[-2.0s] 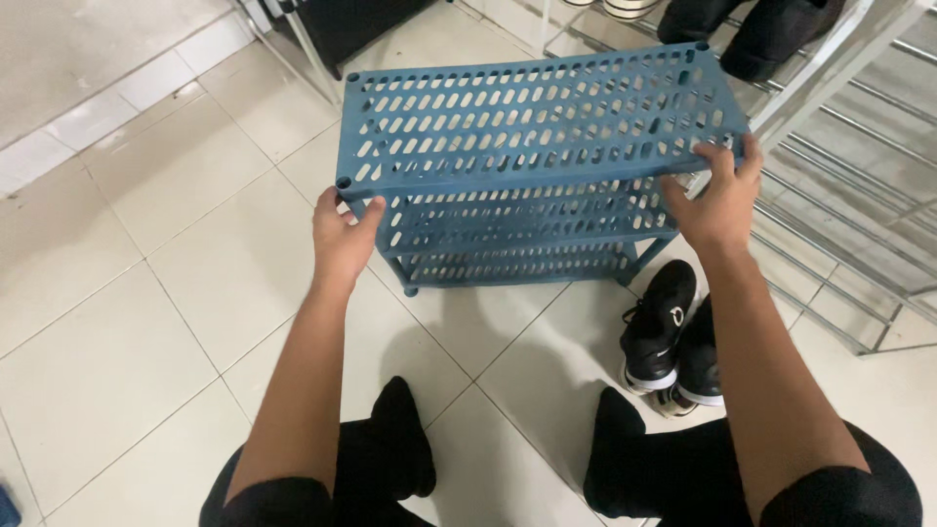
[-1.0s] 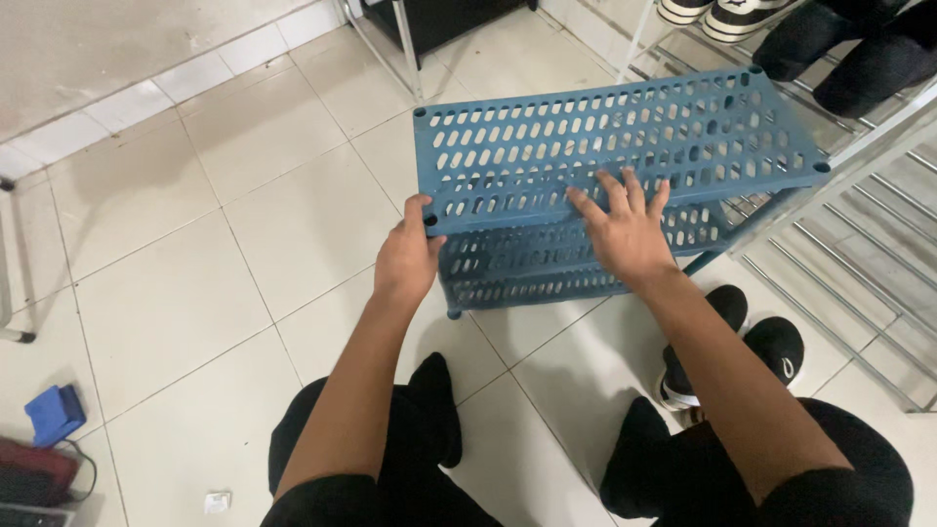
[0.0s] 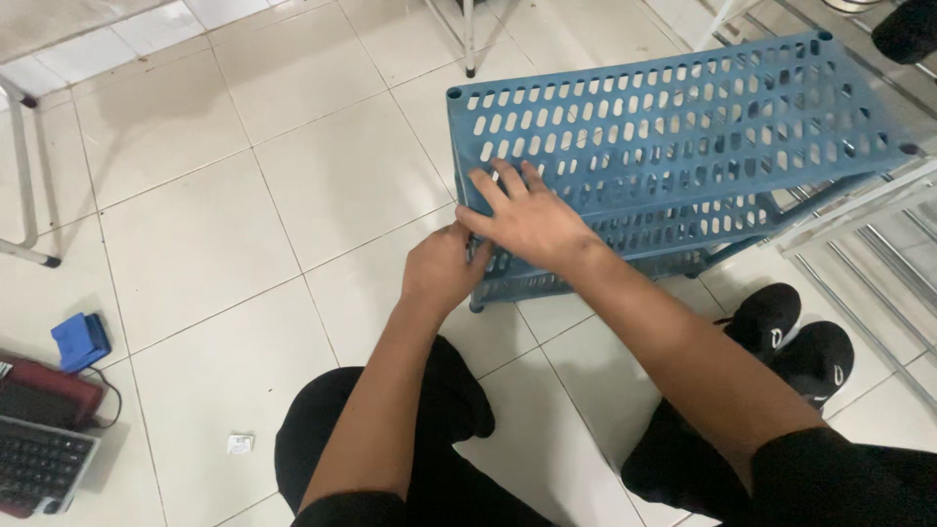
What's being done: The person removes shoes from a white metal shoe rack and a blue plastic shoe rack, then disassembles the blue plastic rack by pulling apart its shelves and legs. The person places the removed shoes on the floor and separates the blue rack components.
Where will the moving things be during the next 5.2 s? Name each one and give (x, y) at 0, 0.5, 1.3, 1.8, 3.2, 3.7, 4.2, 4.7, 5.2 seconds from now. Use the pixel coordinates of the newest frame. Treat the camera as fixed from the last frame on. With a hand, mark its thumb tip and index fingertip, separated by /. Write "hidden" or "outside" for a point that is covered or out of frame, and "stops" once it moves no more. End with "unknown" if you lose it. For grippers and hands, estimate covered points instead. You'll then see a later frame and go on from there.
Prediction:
blue plastic shoe rack: (630, 234) (625, 236) (645, 237) (616, 232) (581, 226) (530, 239) (527, 228) (532, 233) (534, 232)
blue perforated shelf panel: (674, 129) (661, 138) (688, 137) (663, 120) (551, 125) (521, 133) (526, 125) stops
left hand: (487, 245)/(466, 240) (494, 247)/(468, 244) (486, 243)/(480, 227) (511, 236)/(460, 185) (529, 223)/(518, 168) (718, 217)/(751, 176) (730, 214)/(766, 181) (735, 230)/(768, 183) (720, 213)/(760, 188)
right hand: (497, 226)/(462, 207) (508, 218)/(469, 199) (514, 233)/(483, 211) (685, 223)/(684, 165) (758, 204)/(803, 175) (714, 238)/(742, 213) (715, 234)/(721, 211) (714, 244)/(717, 217) (721, 245)/(712, 227)

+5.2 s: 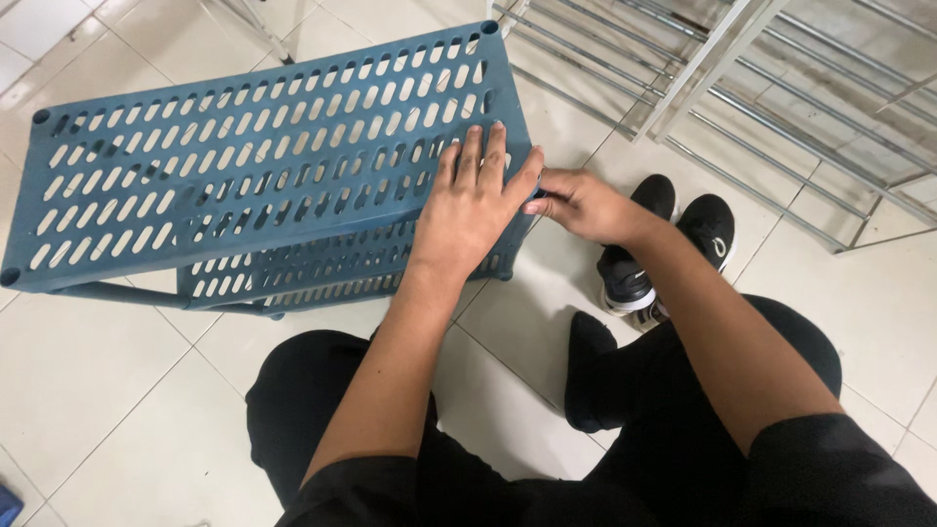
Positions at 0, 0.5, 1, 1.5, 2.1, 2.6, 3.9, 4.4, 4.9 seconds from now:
blue plastic shoe rack: (322, 261) (318, 263) (310, 266) (292, 289) (334, 257) (311, 263) (365, 303) (354, 238) (347, 226)
blue perforated shelf panel: (271, 154) (271, 154) (258, 159) (267, 176) (299, 143) (304, 155) (314, 141) (351, 125) (343, 128)
left hand: (504, 185)/(530, 150) (504, 187)/(529, 151) (493, 191)/(512, 146) (357, 232)/(342, 179) (325, 252)/(250, 202) (494, 295)/(364, 232) (243, 295)/(226, 262) (319, 283)/(252, 275) (344, 266)/(356, 277)
right hand: (527, 213)/(518, 195) (529, 213)/(518, 195) (533, 211)/(522, 193) (504, 193)/(495, 157) (510, 195)/(518, 149) (521, 175)/(538, 125) (466, 250)/(464, 243) (421, 298)/(409, 264) (379, 295)/(364, 268)

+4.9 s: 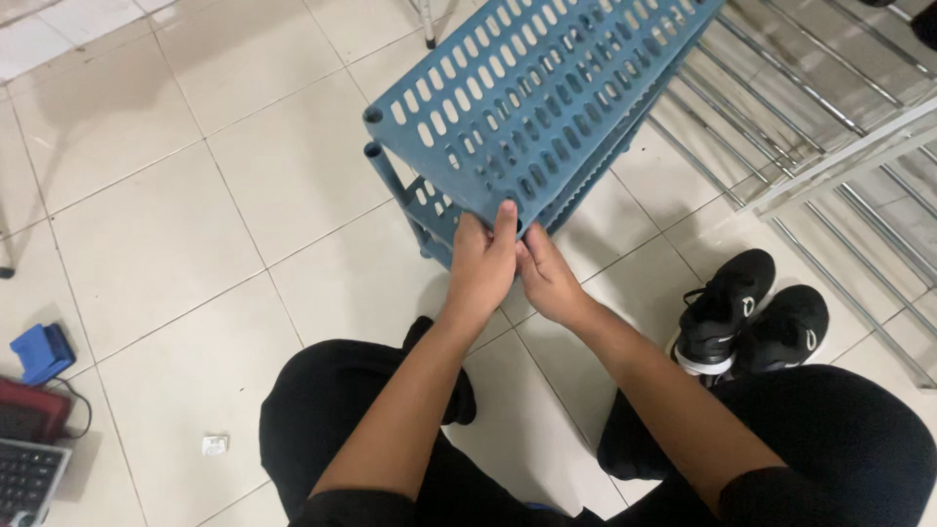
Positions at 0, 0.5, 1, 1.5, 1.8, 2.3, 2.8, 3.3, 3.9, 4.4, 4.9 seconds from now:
blue plastic shoe rack: (512, 176) (508, 180) (507, 180) (522, 161) (541, 151) (371, 175) (395, 152) (462, 139) (478, 148) (476, 136) (498, 121)
blue perforated shelf panel: (545, 88) (537, 102) (536, 103) (567, 91) (584, 73) (503, 71) (542, 81) (626, 127) (664, 185) (650, 179) (670, 176)
left hand: (510, 206)/(504, 223) (491, 199)/(477, 212) (484, 199)/(472, 205) (545, 235)/(505, 185) (513, 223)/(489, 183) (446, 205)/(414, 191) (507, 256)/(481, 237) (576, 277)/(564, 256) (614, 275)/(557, 249) (599, 273)/(565, 254) (598, 223)/(599, 185)
right hand: (517, 246)/(506, 220) (511, 249)/(496, 207) (502, 249)/(484, 220) (546, 235)/(501, 206) (510, 201)/(464, 178) (411, 195)/(381, 176) (503, 228)/(493, 231) (595, 262)/(580, 241) (640, 288)/(652, 280) (610, 279)/(630, 251) (627, 239)/(652, 216)

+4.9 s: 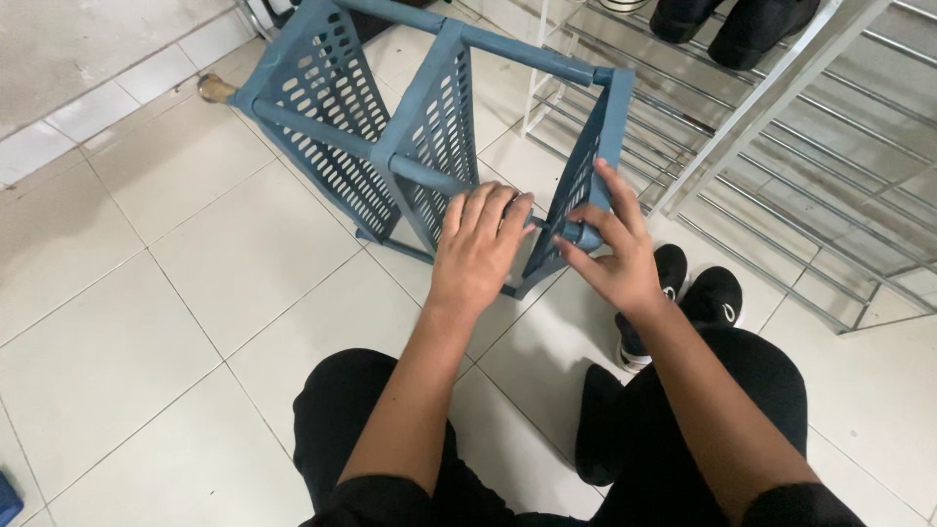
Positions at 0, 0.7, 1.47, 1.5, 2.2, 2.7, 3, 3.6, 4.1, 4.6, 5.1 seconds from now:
blue plastic shoe rack: (432, 154) (439, 149) (466, 148) (466, 149) (454, 209) (455, 233) (467, 254) (480, 254) (483, 244) (472, 235) (449, 235)
blue perforated shelf panel: (583, 183) (581, 174) (618, 162) (618, 163) (593, 229) (581, 246) (584, 269) (581, 285) (579, 275) (572, 257) (569, 239)
left hand: (531, 230)/(526, 197) (514, 276)/(503, 216) (482, 238)/(434, 200) (479, 234)/(427, 200) (455, 225)/(439, 218) (462, 282)/(432, 252) (462, 292)/(446, 276) (465, 305)/(468, 272) (514, 430)/(515, 396) (530, 392)/(507, 363) (568, 324)/(531, 291)
right hand: (559, 242)/(575, 218) (569, 208)/(584, 179) (582, 220)/(653, 172) (579, 224)/(645, 179) (585, 250)/(610, 219) (574, 262)/(605, 209) (576, 265)/(612, 224) (579, 269)/(599, 238) (531, 360)/(531, 350) (540, 399)/(533, 351) (575, 331)/(551, 283)

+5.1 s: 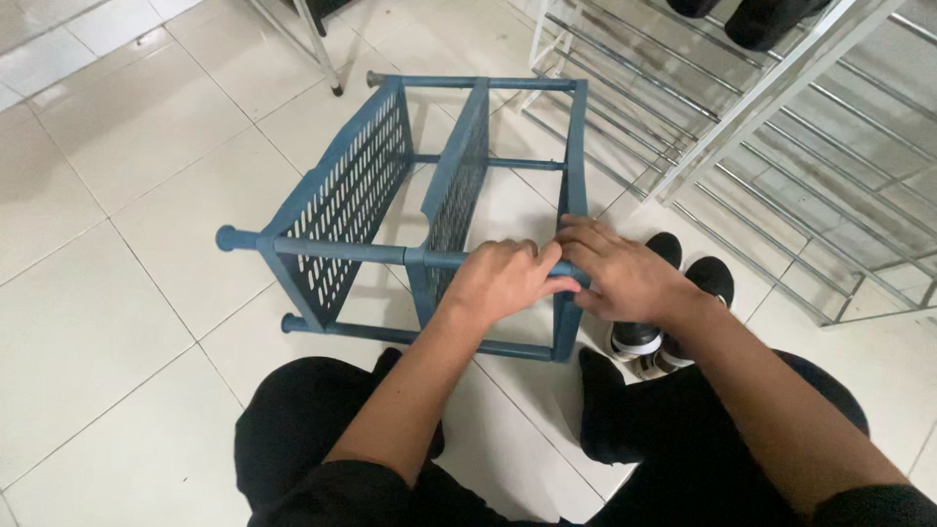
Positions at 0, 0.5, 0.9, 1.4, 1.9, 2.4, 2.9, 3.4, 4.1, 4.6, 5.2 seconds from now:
blue plastic shoe rack: (451, 202) (422, 218) (413, 215) (417, 212) (424, 206) (412, 192) (398, 191) (407, 167) (395, 160) (395, 209) (412, 208)
blue perforated shelf panel: (572, 205) (542, 224) (538, 218) (544, 213) (549, 211) (543, 210) (538, 198) (558, 172) (559, 174) (540, 227) (534, 218)
left hand: (570, 290)/(533, 259) (557, 281)/(520, 260) (554, 277)/(513, 257) (554, 277)/(515, 253) (558, 283)/(514, 261) (549, 241)/(503, 213) (526, 227)/(505, 185) (525, 288)/(522, 261) (517, 291)/(489, 270) (505, 351)/(511, 335) (528, 353)/(521, 339)
right hand: (577, 296)/(554, 250) (561, 281)/(544, 243) (556, 275)/(537, 238) (554, 273)/(541, 238) (556, 280)/(538, 243) (517, 352)/(516, 286) (528, 335)/(529, 298) (544, 286)/(549, 259) (541, 289)/(539, 269) (531, 244)/(552, 178) (521, 304)/(527, 274)

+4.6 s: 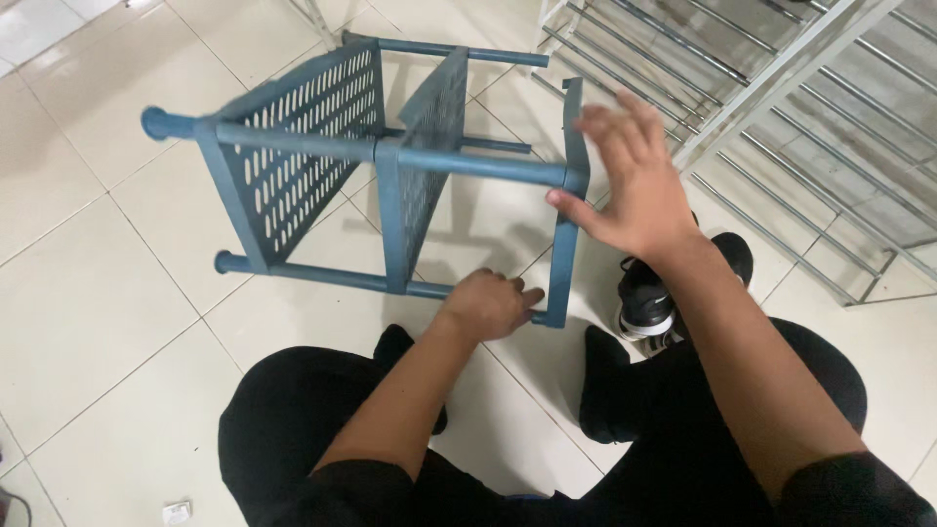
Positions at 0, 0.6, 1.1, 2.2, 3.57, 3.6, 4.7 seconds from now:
blue plastic shoe rack: (422, 164) (438, 163) (426, 168) (431, 166) (387, 146) (383, 142) (357, 156)
blue perforated shelf panel: (570, 190) (563, 177) (557, 192) (582, 178) (576, 198) (572, 197) (534, 199)
left hand: (522, 315)/(531, 300) (546, 317)/(539, 303) (522, 248)/(510, 237) (507, 246)/(505, 237) (420, 169)/(401, 181) (409, 169)/(390, 181) (479, 349)/(454, 301)
right hand: (556, 202)/(584, 133) (542, 266)/(551, 236) (542, 284)/(535, 248) (542, 289)/(539, 248) (609, 258)/(606, 234) (608, 258)/(604, 232) (589, 285)/(595, 276)

